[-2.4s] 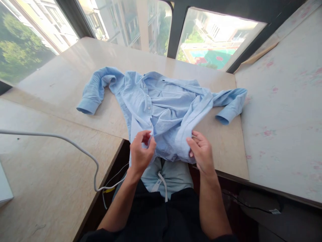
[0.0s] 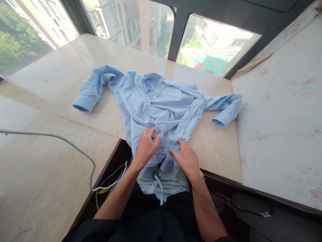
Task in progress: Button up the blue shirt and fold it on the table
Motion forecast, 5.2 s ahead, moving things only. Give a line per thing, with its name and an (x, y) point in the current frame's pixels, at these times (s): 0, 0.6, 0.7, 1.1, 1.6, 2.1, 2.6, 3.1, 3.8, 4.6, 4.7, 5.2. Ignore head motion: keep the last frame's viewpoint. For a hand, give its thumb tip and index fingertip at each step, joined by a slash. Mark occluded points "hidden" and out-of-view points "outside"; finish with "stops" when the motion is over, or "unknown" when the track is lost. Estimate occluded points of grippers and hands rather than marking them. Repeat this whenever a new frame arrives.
left hand: (159, 135)/(156, 128) (150, 136)/(159, 121) (151, 138)/(163, 125) (159, 140)/(159, 132) (156, 153)/(158, 143) (158, 149)/(162, 148) (161, 146)/(165, 144) (162, 145)/(165, 142) (162, 145)/(164, 142) (162, 145)/(161, 142) (160, 144)/(159, 142) (158, 146)/(158, 143)
right hand: (173, 150)/(178, 144) (179, 147)/(179, 150) (179, 146)/(179, 150) (172, 146)/(173, 149) (174, 147)/(174, 148) (163, 150)/(163, 150) (165, 148)/(165, 150) (164, 148)/(162, 149) (164, 148)/(163, 146) (160, 146)/(159, 143) (159, 144)/(156, 144) (154, 145)/(156, 140)

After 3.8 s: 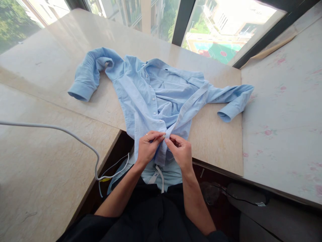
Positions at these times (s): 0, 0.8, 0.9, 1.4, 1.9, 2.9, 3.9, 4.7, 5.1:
left hand: (164, 137)/(166, 134) (164, 137)/(163, 134) (162, 136)/(161, 134) (160, 139)/(160, 135) (162, 138)/(162, 135) (162, 139)/(163, 135) (173, 142)/(171, 133) (169, 138)/(172, 132) (168, 135)/(170, 130)
right hand: (166, 140)/(165, 138) (163, 138)/(161, 135) (161, 136)/(158, 136) (156, 137)/(158, 132) (163, 137)/(161, 133) (163, 138)/(160, 136) (172, 139)/(171, 135) stops

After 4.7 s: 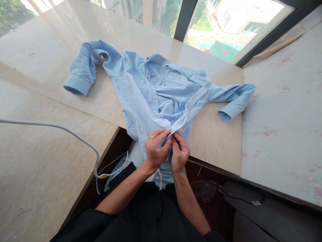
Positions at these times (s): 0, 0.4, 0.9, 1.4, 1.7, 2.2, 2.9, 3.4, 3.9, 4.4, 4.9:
left hand: (169, 136)/(171, 130) (167, 133)/(170, 128) (168, 132)/(170, 128) (168, 135)/(174, 131) (169, 134)/(173, 131) (171, 132)/(172, 130) (172, 132)/(172, 130) (170, 137)/(174, 133) (170, 138)/(173, 135) (172, 139)/(174, 137) (172, 139)/(175, 138)
right hand: (173, 139)/(171, 134) (173, 137)/(170, 132) (173, 133)/(173, 127) (175, 132)/(172, 129) (173, 131)/(173, 130) (172, 131)/(171, 129) (172, 132)/(171, 130) (176, 133)/(174, 132) (177, 133)/(173, 135) (179, 133)/(174, 136) (182, 133)/(176, 138)

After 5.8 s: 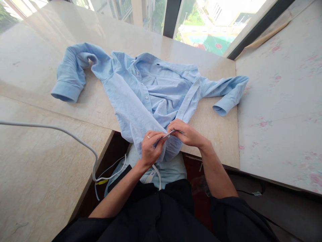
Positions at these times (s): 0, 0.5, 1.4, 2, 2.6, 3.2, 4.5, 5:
light blue button-up shirt: (153, 101) (152, 101) (154, 101) (153, 101) (153, 102) (155, 107) (155, 116) (155, 118)
left hand: (166, 138)/(167, 137) (165, 138)/(166, 136) (166, 141)/(169, 137) (164, 136)/(163, 140) (163, 138)/(161, 142) (131, 134)/(130, 137) (98, 80)/(98, 81) unknown
right hand: (171, 133)/(169, 136) (181, 131)/(181, 127) (171, 136)/(170, 139) (169, 136)/(168, 138) (170, 139)/(170, 143) (178, 134)/(181, 134) (215, 100)/(215, 98) (219, 94)/(217, 91)

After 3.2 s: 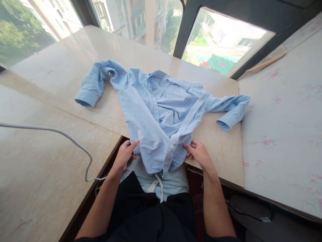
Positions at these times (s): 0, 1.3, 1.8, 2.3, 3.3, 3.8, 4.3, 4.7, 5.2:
light blue button-up shirt: (163, 117) (161, 125) (160, 127) (150, 115) (151, 117) (151, 117) (152, 117) (149, 118) (150, 119)
left hand: (138, 141)/(137, 143) (115, 90)/(114, 91) unknown
right hand: (182, 144)/(185, 145) (219, 115)/(219, 113) (223, 109)/(222, 107) (246, 106)/(246, 103) (175, 121)/(169, 119) (173, 123)/(166, 122) (175, 112)/(171, 114) (166, 118)/(159, 116) (191, 121)/(192, 117)

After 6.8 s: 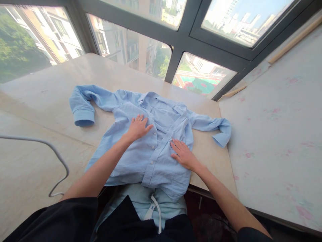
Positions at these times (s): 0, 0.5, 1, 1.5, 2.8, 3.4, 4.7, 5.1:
left hand: (152, 127)/(146, 119) (151, 123)/(147, 117) (153, 146)/(154, 144) (152, 146)/(151, 148) (157, 147)/(155, 151) (157, 147)/(155, 151) (155, 148)/(155, 151) (155, 149)/(157, 150)
right hand: (172, 154)/(170, 144) (166, 142)/(159, 140) (163, 147)/(158, 145) (158, 145)/(157, 147) (162, 151)/(158, 151) (160, 150)/(156, 146) (158, 150)/(158, 147) (161, 150)/(159, 149)

